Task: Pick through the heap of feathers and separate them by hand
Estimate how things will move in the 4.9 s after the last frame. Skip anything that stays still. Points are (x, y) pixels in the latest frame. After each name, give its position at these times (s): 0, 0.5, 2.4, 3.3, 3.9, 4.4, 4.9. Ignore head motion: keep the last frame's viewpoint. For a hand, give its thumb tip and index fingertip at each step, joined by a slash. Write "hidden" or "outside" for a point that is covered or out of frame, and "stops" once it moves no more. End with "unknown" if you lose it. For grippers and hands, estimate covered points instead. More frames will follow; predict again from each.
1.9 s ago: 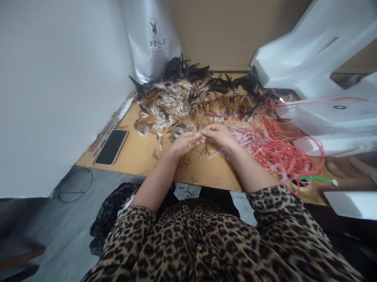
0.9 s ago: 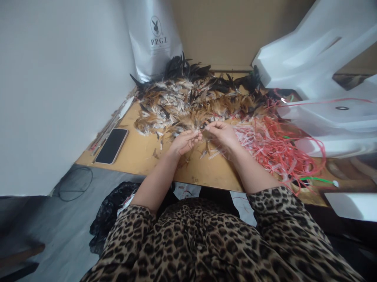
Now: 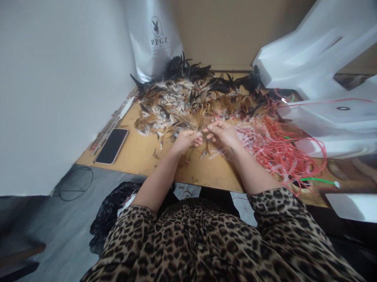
small bunch of brown feathers: (197, 125) (199, 137) (212, 129) (211, 130) (203, 126) stops
left hand: (202, 134)/(201, 139) (206, 143)/(202, 148) (206, 137)/(204, 142) (205, 141)/(202, 147) (204, 136)/(203, 138) (202, 136)/(201, 140) (201, 132)/(203, 134)
right hand: (208, 126)/(210, 129) (201, 140)/(202, 143) unknown

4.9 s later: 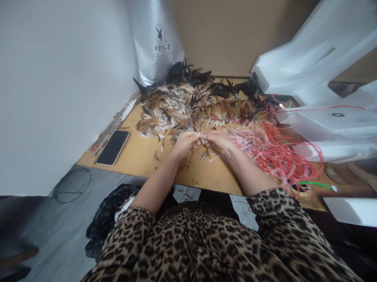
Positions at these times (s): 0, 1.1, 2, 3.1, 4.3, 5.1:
left hand: (202, 135)/(203, 137) (203, 141)/(202, 139) (205, 141)/(202, 141) (201, 140)/(199, 138) stops
right hand: (202, 136)/(206, 138) (202, 137)/(205, 138) (206, 138)/(202, 135) (204, 139)/(203, 141) (203, 140)/(201, 139) (203, 142)/(201, 144)

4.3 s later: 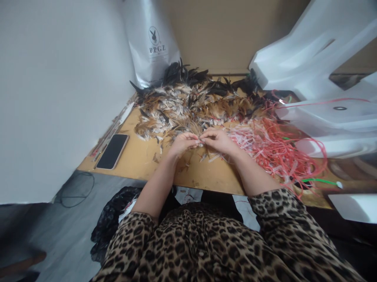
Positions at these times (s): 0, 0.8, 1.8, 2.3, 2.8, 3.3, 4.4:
right hand: (202, 140)/(199, 140) (201, 143)/(199, 145) (200, 140)/(199, 139) (201, 141)/(201, 141) (207, 137)/(207, 137) (204, 138)/(203, 138) (200, 137)/(203, 138)

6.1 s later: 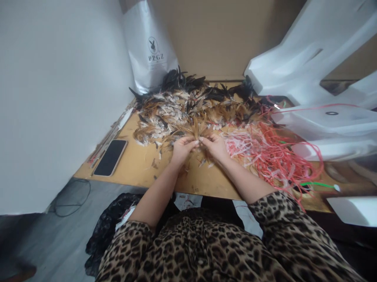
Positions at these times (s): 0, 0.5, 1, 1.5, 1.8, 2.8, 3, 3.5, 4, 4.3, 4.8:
small bunch of brown feathers: (197, 132) (199, 132) (215, 123) (227, 116) (227, 115) hidden hidden hidden hidden hidden hidden
left hand: (199, 141)/(196, 140) (200, 142)/(197, 144) (200, 141)/(199, 140) (200, 141)/(199, 142) (200, 141)/(199, 141) (162, 130)/(167, 133) (161, 131)/(167, 134) (163, 131)/(168, 134) (177, 134)/(179, 137) stops

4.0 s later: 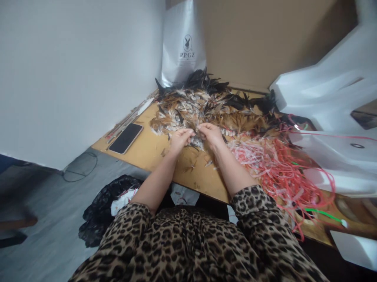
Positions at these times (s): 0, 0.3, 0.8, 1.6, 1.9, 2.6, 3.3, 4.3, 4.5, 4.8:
left hand: (192, 130)/(193, 133) (195, 133)/(195, 135) (193, 132)/(195, 134) (195, 134)/(195, 136) (197, 137)/(197, 138) (188, 131)/(188, 130) (194, 132)/(193, 133) (195, 134)/(194, 134) (196, 134)/(196, 135) (197, 136)/(198, 137)
right hand: (197, 126)/(199, 129) (194, 128)/(196, 130) (195, 130)/(197, 131) (197, 127)/(199, 128) (200, 125)/(202, 126) (191, 137)/(192, 136) (194, 134)/(194, 135) (195, 135)/(196, 135) (195, 132)/(198, 134) (196, 132)/(198, 134)

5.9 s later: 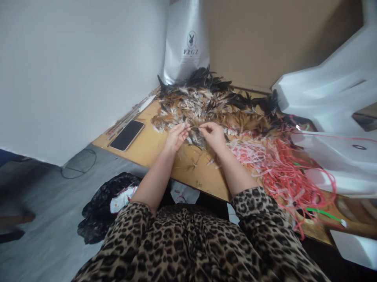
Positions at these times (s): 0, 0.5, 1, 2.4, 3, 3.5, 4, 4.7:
left hand: (185, 126)/(186, 125) (184, 128)/(185, 127) (188, 130)/(189, 130) (194, 133)/(194, 134) (195, 135)/(195, 135) stops
right hand: (199, 130)/(199, 128) (196, 139)/(197, 139) (200, 130)/(203, 131) (198, 133)/(197, 134) (196, 133)/(198, 133) (196, 132)/(198, 132) stops

